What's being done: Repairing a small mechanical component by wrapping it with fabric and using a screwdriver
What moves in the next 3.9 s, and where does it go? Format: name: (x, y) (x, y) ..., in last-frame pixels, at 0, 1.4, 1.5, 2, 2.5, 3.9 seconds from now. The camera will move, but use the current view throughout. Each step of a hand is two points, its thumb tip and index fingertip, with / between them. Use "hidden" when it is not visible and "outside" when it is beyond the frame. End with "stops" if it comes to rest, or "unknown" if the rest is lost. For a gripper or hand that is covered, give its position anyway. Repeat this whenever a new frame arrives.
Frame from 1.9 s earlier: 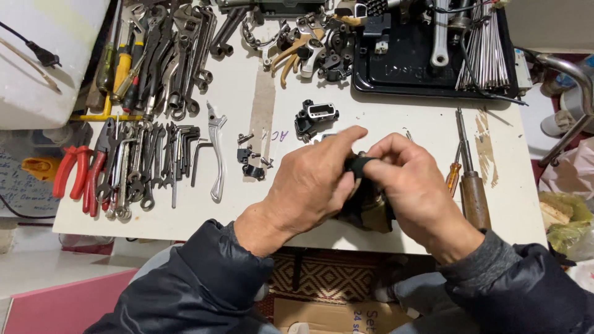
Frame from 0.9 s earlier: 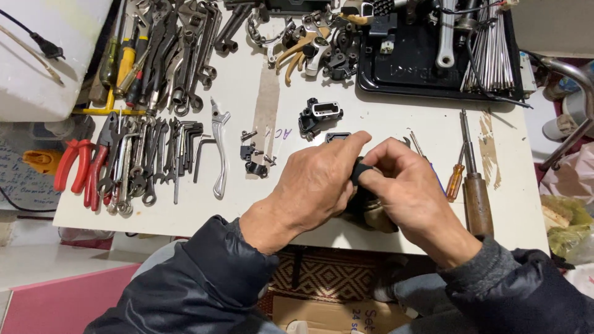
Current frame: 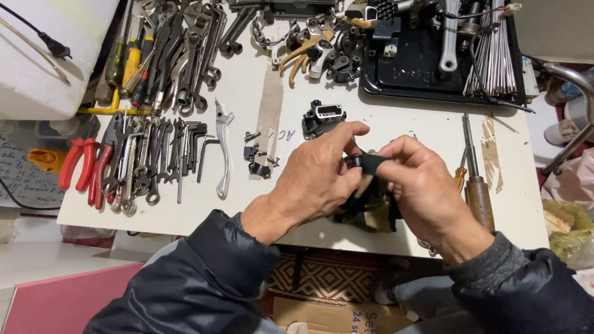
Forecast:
tan and black striped cloth: (371, 199) (374, 200) (373, 199) (374, 199) (375, 199) (378, 185)
small black cylindrical part: (355, 161) (362, 165) (362, 161) (363, 163) (362, 166) (365, 144)
left hand: (355, 171)/(365, 129) (362, 174)/(375, 128) (361, 172)/(371, 125) (362, 174)/(372, 125) (360, 172)/(377, 129) (361, 133)/(365, 146)
right hand: (364, 169)/(366, 159) (380, 171)/(381, 160) (382, 168)/(384, 159) (383, 169)/(384, 159) (375, 171)/(379, 166) (384, 156)/(390, 142)

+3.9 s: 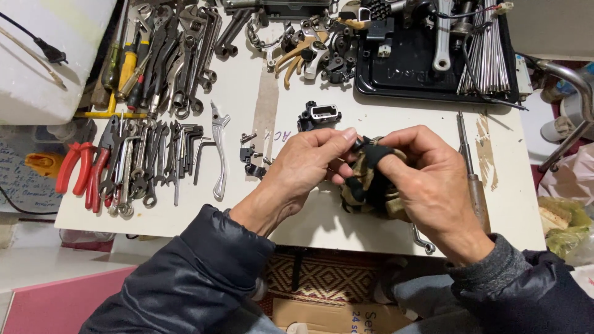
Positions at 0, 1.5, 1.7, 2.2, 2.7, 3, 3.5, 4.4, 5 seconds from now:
tan and black striped cloth: (371, 184) (379, 188) (379, 187) (376, 190) (374, 189) (368, 192) (373, 192) (377, 196) (378, 193)
small black cylindrical part: (357, 144) hidden hidden (367, 158) (366, 155) (365, 153) (367, 155) hidden hidden
left hand: (353, 132)/(358, 146) (368, 157)/(370, 164) (366, 153)/(364, 172) (363, 156)/(369, 149) (363, 153)/(370, 150) (362, 150)/(367, 150) (363, 147)/(369, 154) (364, 160)/(366, 165) (366, 155)/(366, 166)
right hand: (377, 155)/(382, 141) (388, 165)/(384, 164) (389, 164)/(383, 161) (390, 157)/(387, 152) (386, 156)/(376, 152) (373, 169)/(374, 149) (381, 161)/(374, 152) (381, 172)/(382, 167) (386, 169)/(382, 162)

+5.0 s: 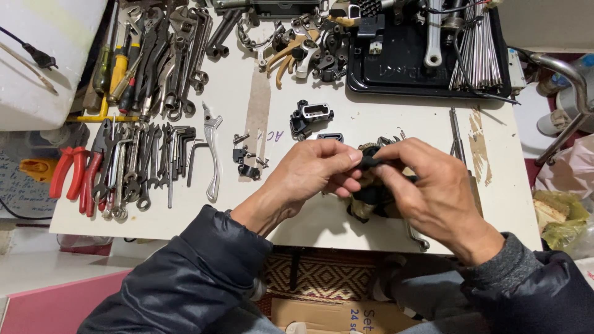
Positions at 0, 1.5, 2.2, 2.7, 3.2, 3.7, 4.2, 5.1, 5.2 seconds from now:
tan and black striped cloth: (373, 192) (396, 171) (393, 165) (371, 188) (374, 193) (384, 182) (373, 190) (377, 193) (375, 188)
small black cylindrical part: hidden hidden (322, 140) (355, 157) (360, 161) (360, 158) (357, 155) (361, 158) (362, 158)
left hand: (360, 155)/(360, 165) (321, 163)/(319, 181) (316, 139)/(323, 131) (349, 154)/(361, 152) (354, 159)/(361, 157) (352, 156)/(362, 156) stops
right hand: (380, 168)/(376, 161) (438, 136)/(439, 135) (436, 135)/(439, 129) (377, 164)/(372, 161) (375, 170)/(370, 161) (400, 147)/(402, 146) (405, 184)/(376, 158) (378, 170)/(372, 157) (366, 181)/(367, 162)

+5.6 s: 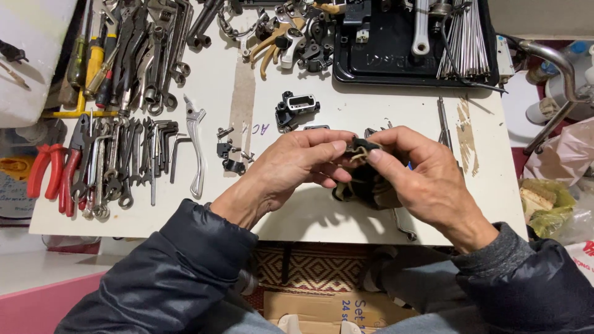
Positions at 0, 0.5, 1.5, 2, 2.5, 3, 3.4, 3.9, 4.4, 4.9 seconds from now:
tan and black striped cloth: (366, 181) (369, 180) (367, 179) (373, 177) (375, 175) (363, 184) (364, 184) (374, 181) (381, 173) (381, 173)
small black cylindrical part: (350, 147) (348, 147) (353, 148) (353, 149) (352, 148) (355, 153) (357, 158) (358, 163) hidden hidden
left hand: (344, 146)/(356, 140) (342, 142)/(354, 144) (345, 144)/(357, 150) (347, 145)/(356, 148) (345, 144)/(359, 144) (348, 147)/(360, 151) (358, 164)/(362, 157) (363, 168)/(360, 162) (356, 164)/(352, 159) (353, 184)/(351, 184)
right hand: (370, 152)/(364, 151) (383, 154)/(363, 138) (374, 161)/(386, 155) (391, 145)/(385, 143) (390, 146)/(387, 142) (364, 164)/(360, 154) (363, 163)/(367, 143) (367, 175)/(366, 157) (431, 184)/(426, 174) (445, 180)/(430, 177)

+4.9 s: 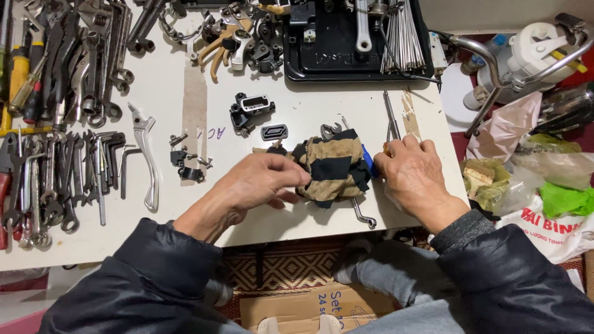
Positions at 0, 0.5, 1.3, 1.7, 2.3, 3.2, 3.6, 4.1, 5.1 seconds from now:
tan and black striped cloth: (331, 169) (331, 169) (331, 169) (331, 169) (331, 166) (330, 168) (330, 169) (325, 167) (317, 151)
small orange-handled screwdriver: hidden hidden (432, 146) (414, 142) (382, 133) (398, 105) (384, 136) (360, 147) (342, 177)
large wooden-handled screwdriver: (394, 130) (405, 127) (411, 152) (402, 162) (375, 148) (366, 142) stops
left hand: (308, 180)/(308, 180) (311, 189)/(314, 186) (318, 186)/(313, 185) (317, 181)/(311, 179) (309, 164)/(305, 160) (304, 156)/(308, 152) (302, 150)/(307, 144) (297, 148)/(300, 141) (329, 189)/(331, 173)
right hand: (395, 167)/(382, 166) (378, 163)/(375, 161) (433, 138)/(435, 126) (398, 152)/(415, 137) (368, 140)/(381, 121) (424, 94)/(419, 90) (420, 122)/(408, 123) (385, 147)/(370, 140) (337, 181)/(319, 145)

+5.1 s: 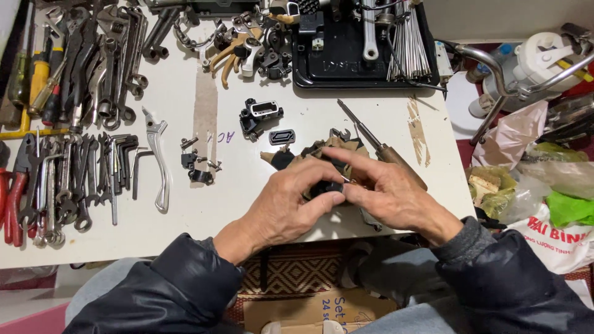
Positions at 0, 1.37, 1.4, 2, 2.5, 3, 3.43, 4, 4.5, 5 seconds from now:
tan and black striped cloth: (329, 158) (327, 169) (327, 169) (338, 164) (340, 163) (336, 167) (335, 167) (335, 171) stops
left hand: (340, 195)/(343, 180) (309, 142)/(312, 134) (310, 142)/(313, 133) (327, 159)/(322, 167) (325, 159)/(326, 167) (320, 169)/(322, 158) (320, 166)/(324, 151) (324, 167)/(324, 149) (321, 161)/(325, 153) (316, 161)/(322, 145)
right hand: (347, 187)/(329, 152) (351, 183)/(338, 150) (351, 183)/(338, 150) (347, 192)/(332, 166) (355, 190)/(332, 165) (350, 190)/(331, 167) (348, 186)/(330, 164) (350, 184)/(333, 161) (357, 181)/(339, 158) (358, 184)/(341, 158)

